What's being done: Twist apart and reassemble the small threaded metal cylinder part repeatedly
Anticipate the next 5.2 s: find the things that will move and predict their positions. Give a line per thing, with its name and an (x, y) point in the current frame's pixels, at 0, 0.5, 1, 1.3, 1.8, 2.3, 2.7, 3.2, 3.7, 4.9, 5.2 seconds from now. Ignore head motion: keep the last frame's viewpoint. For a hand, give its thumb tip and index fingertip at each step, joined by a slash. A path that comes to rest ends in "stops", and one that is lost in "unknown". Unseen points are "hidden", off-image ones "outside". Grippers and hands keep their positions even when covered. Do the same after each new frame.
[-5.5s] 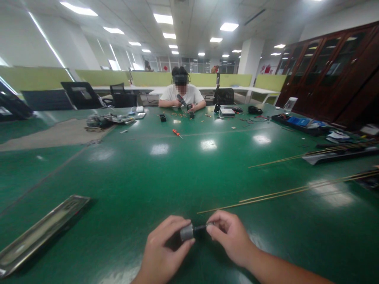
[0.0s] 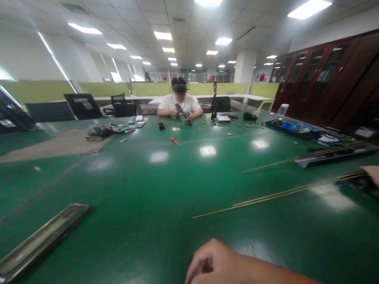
small threaded metal cylinder part: hidden hidden hidden (178, 209) (193, 227) stops
right hand: outside outside (187, 265)/(183, 264) (201, 220)/(200, 219) (201, 234)/(194, 226) (200, 230)/(197, 226) (200, 231)/(198, 226) stops

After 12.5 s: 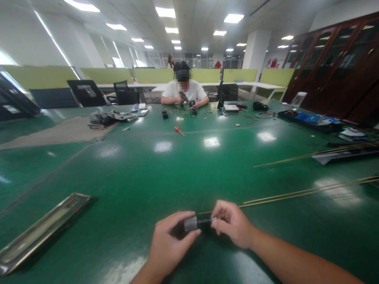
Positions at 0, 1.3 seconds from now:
left hand: (198, 229)/(195, 216) (190, 224)/(187, 212)

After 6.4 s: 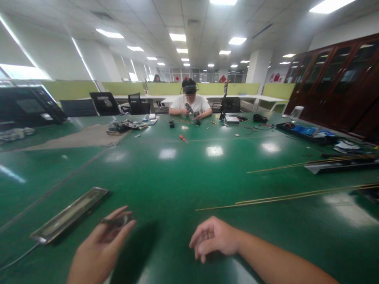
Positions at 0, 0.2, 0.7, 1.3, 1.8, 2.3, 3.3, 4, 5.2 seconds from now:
small threaded metal cylinder part: (120, 221) (172, 206) (188, 220) (193, 223) (194, 224) (194, 225) (193, 223) stops
left hand: (144, 217)/(138, 206) (180, 210)/(178, 201) (188, 224)/(190, 216) (194, 228)/(195, 218) (193, 229)/(194, 222) (193, 228)/(194, 222) (192, 227)/(193, 220) stops
right hand: (198, 256)/(191, 248) (198, 232)/(195, 223) (201, 235)/(194, 217) (200, 230)/(195, 223) (199, 228)/(196, 226) (199, 228)/(197, 227) (199, 226)/(197, 225) stops

